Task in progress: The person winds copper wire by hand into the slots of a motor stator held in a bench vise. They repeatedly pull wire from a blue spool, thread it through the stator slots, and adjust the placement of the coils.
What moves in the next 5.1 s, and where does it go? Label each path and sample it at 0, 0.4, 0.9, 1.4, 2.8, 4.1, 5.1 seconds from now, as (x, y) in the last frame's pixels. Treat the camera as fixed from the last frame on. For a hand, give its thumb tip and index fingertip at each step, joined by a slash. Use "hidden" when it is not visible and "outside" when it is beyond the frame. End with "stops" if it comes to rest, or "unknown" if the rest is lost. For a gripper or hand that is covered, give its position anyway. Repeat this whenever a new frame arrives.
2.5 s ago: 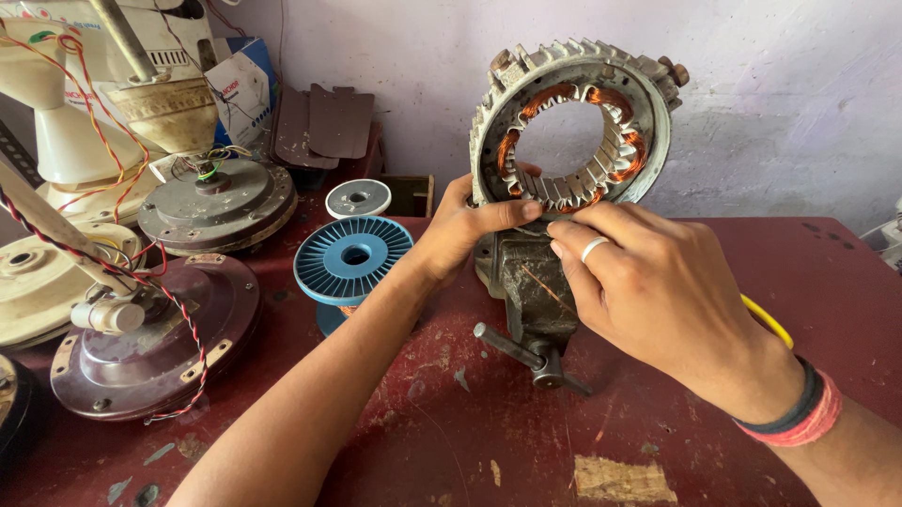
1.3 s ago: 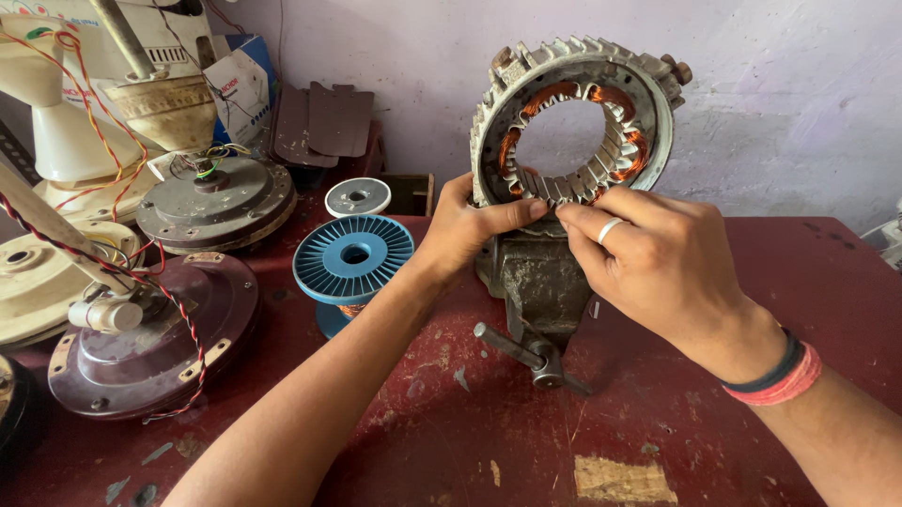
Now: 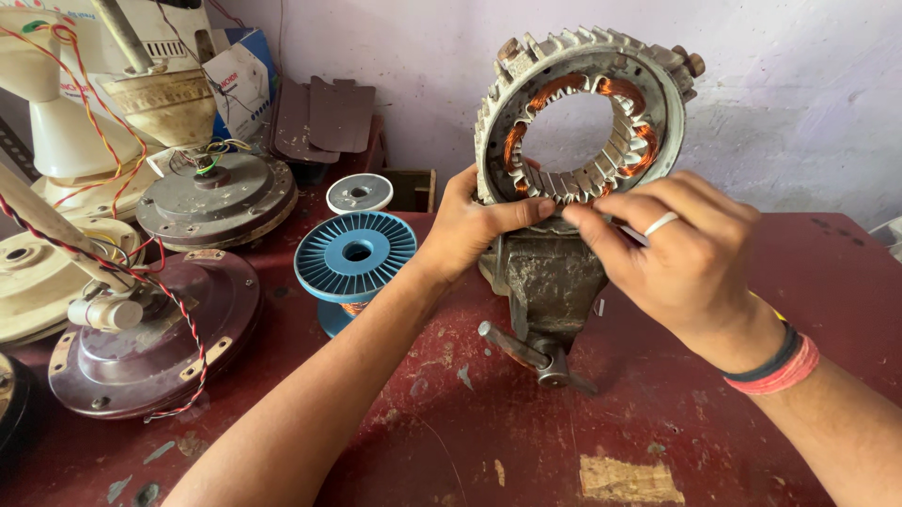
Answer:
thin copper wire strand: (564, 207) (559, 206) (561, 204) (560, 205) (577, 262) (563, 229) (586, 249)
left hand: (546, 209)/(537, 176) (543, 202)/(528, 163) (549, 208)/(521, 146) (551, 210)/(523, 142) (554, 208)/(528, 145) (549, 211)/(525, 144) (548, 210)/(527, 169)
right hand: (578, 208)/(596, 201) (565, 212)/(583, 194) (567, 213)/(569, 209) (577, 219)/(574, 210) (581, 197)/(602, 137) (573, 174)/(587, 178) (584, 164)/(590, 116)

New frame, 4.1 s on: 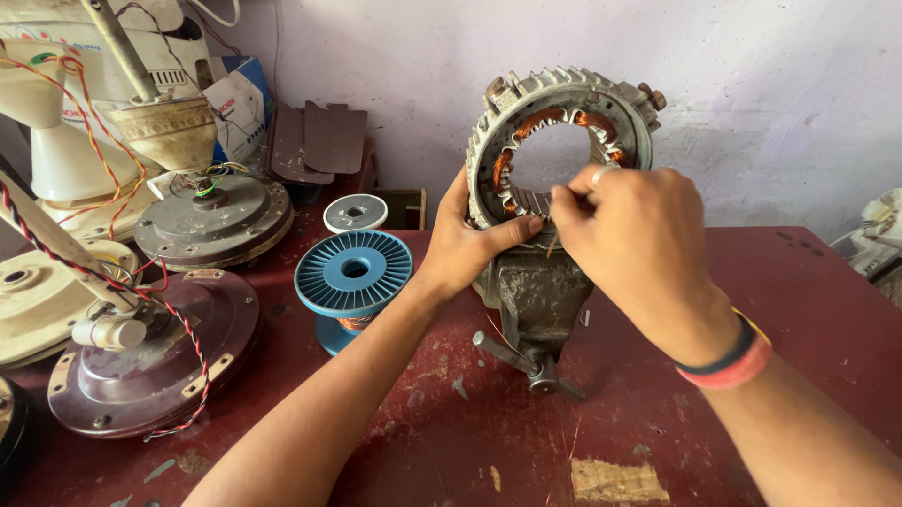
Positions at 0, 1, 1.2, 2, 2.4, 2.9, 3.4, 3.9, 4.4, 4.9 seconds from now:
thin copper wire strand: (550, 242) (571, 260) (578, 315) (557, 322) (606, 292) (577, 277) (616, 349) (576, 349) (557, 322) (576, 412)
left hand: (537, 225)/(513, 164) (535, 224)/(515, 186) (534, 223)/(520, 186) (534, 227)/(519, 178) (534, 225)/(514, 182) (531, 232)/(525, 181) (522, 230)/(530, 198) stops
right hand: (557, 191)/(570, 195) (566, 183)/(570, 141) (547, 200)/(526, 172) (532, 178)/(537, 163) (575, 189)/(575, 176) (573, 198)/(547, 187) (575, 239)/(578, 167) (559, 278)/(577, 253) (554, 334)/(560, 324) (559, 345)/(605, 353)

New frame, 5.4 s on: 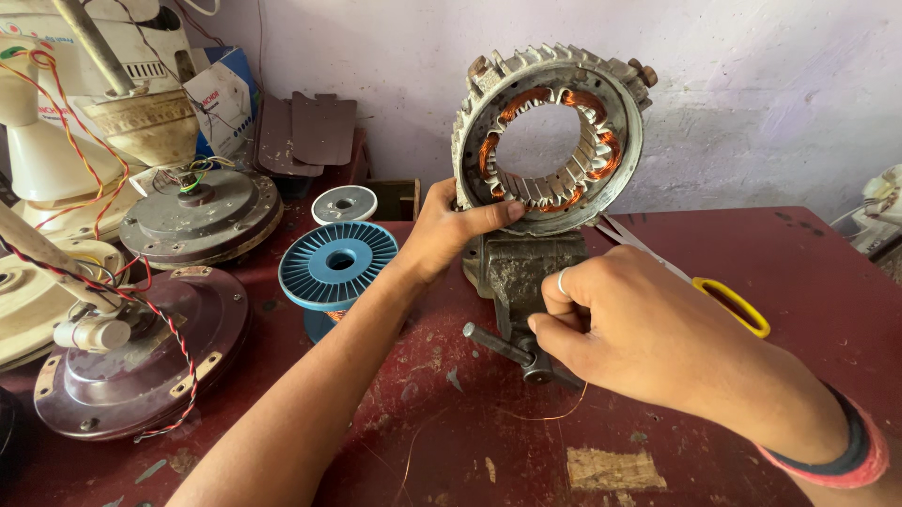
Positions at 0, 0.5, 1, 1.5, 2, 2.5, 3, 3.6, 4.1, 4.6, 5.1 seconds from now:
thin copper wire strand: (575, 404) (596, 397) (555, 291) (551, 277) (550, 277) (535, 296) (533, 302) (525, 299) (534, 287) (515, 336) (373, 461)
left hand: (514, 211)/(513, 197) (516, 211)/(512, 195) (514, 215)/(514, 193) (520, 194)/(501, 152) (535, 207)/(508, 146) (536, 216)/(512, 159) (532, 213)/(505, 164) (531, 211)/(506, 157) (534, 214)/(509, 167) (531, 212)/(509, 171) (530, 210)/(503, 157)
right hand: (544, 335)/(594, 343) (566, 344)/(619, 359) (577, 348)/(607, 351) (572, 180)/(586, 116) (559, 195)/(573, 139) (553, 208)/(559, 164) (554, 209)/(560, 161) (592, 253)/(581, 221) (535, 297)/(563, 297) (531, 355)/(556, 358) (655, 189)/(652, 168)

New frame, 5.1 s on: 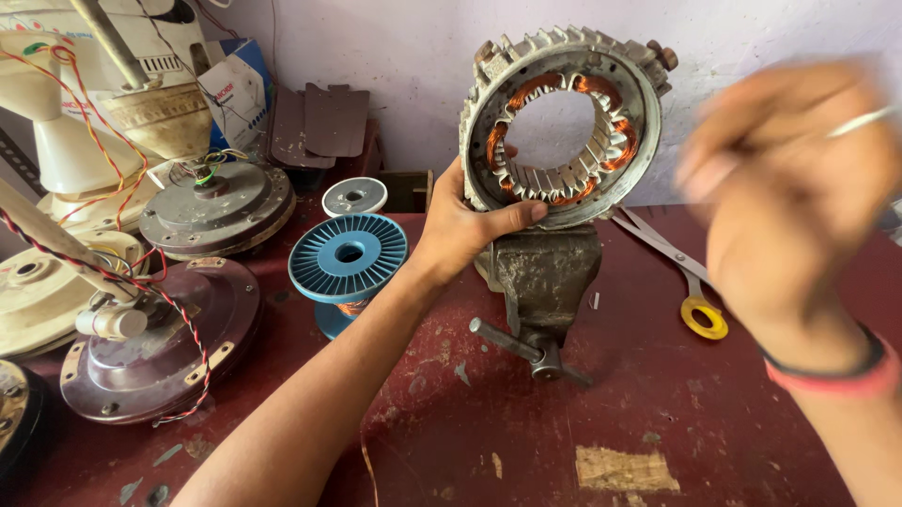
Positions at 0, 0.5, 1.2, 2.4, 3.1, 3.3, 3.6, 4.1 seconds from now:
thin copper wire strand: (369, 465) (388, 465) (407, 465) (429, 449) (436, 467) (437, 470) (400, 442) outside
left hand: (539, 210)/(513, 155) (543, 200)/(508, 134) (542, 213)/(516, 145) (548, 210)/(518, 154) stops
right hand: (669, 192)/(666, 170) (574, 187)/(586, 144) (565, 207)/(572, 157) (608, 183)/(606, 141) (499, 302)/(483, 269) (498, 295)/(493, 279) (485, 354)/(506, 352) (637, 230)/(668, 234)

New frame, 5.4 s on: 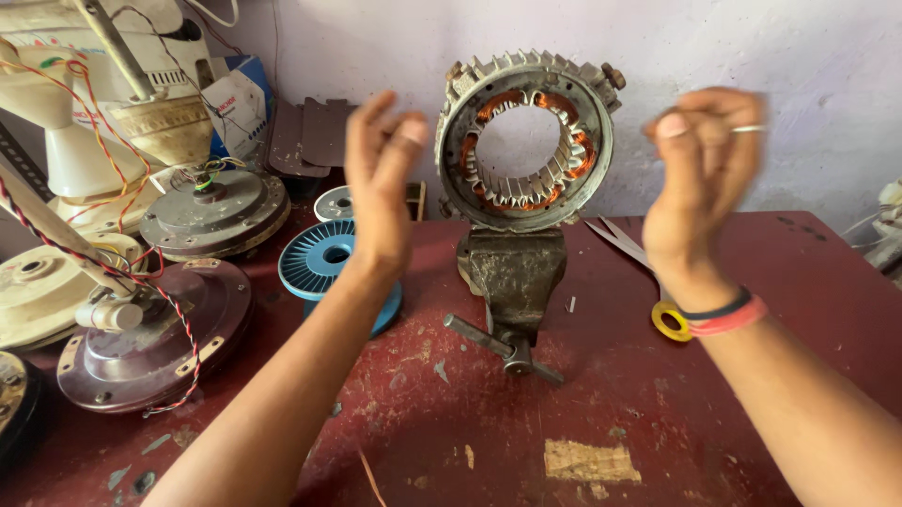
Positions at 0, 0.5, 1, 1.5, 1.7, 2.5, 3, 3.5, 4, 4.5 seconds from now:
thin copper wire strand: (371, 476) (421, 188) (459, 279) (485, 275) (518, 231) (534, 225) (524, 201) stops
left hand: (427, 134)/(397, 97) (458, 187)/(483, 170) (477, 253)/(508, 240) (488, 266)/(503, 252) (507, 266)/(505, 245) (517, 220)/(499, 229) (490, 198)/(477, 191) (507, 209)/(487, 207) (509, 211)/(473, 203) (508, 211)/(502, 195)
right hand: (658, 127)/(672, 110) (459, 302)/(430, 270) (461, 313)/(462, 308) (509, 295)/(497, 295) (523, 224)/(513, 214) (551, 242)/(551, 230) (558, 204)/(547, 188) (560, 201)/(548, 182) (545, 199)/(543, 185) (553, 193)/(544, 177)

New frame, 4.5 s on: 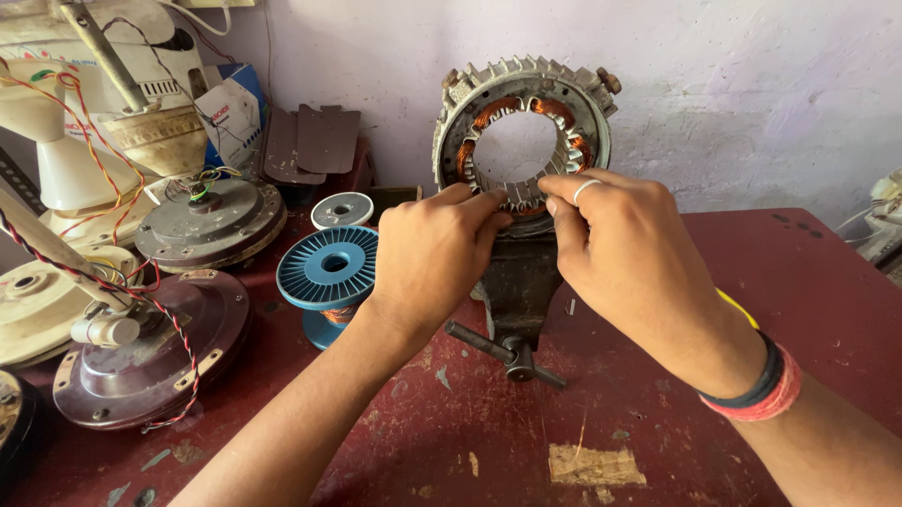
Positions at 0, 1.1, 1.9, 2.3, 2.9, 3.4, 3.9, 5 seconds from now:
thin copper wire strand: (524, 206) (528, 197) (536, 223) (526, 235) (539, 237) (535, 250) (543, 269) (547, 306)
left hand: (507, 216)/(501, 200) (416, 161)/(439, 96) (428, 167)/(478, 140) (431, 200)/(477, 140) (474, 227)/(478, 154) (508, 216)/(486, 167) (507, 217)/(482, 160) (506, 215)/(483, 159)
right hand: (553, 198)/(543, 181) (538, 194)/(535, 182) (541, 230)/(533, 217) (533, 238)/(535, 225) (545, 244)/(551, 245) (534, 259)/(547, 258) (552, 278)/(561, 281) (585, 183)/(595, 164)

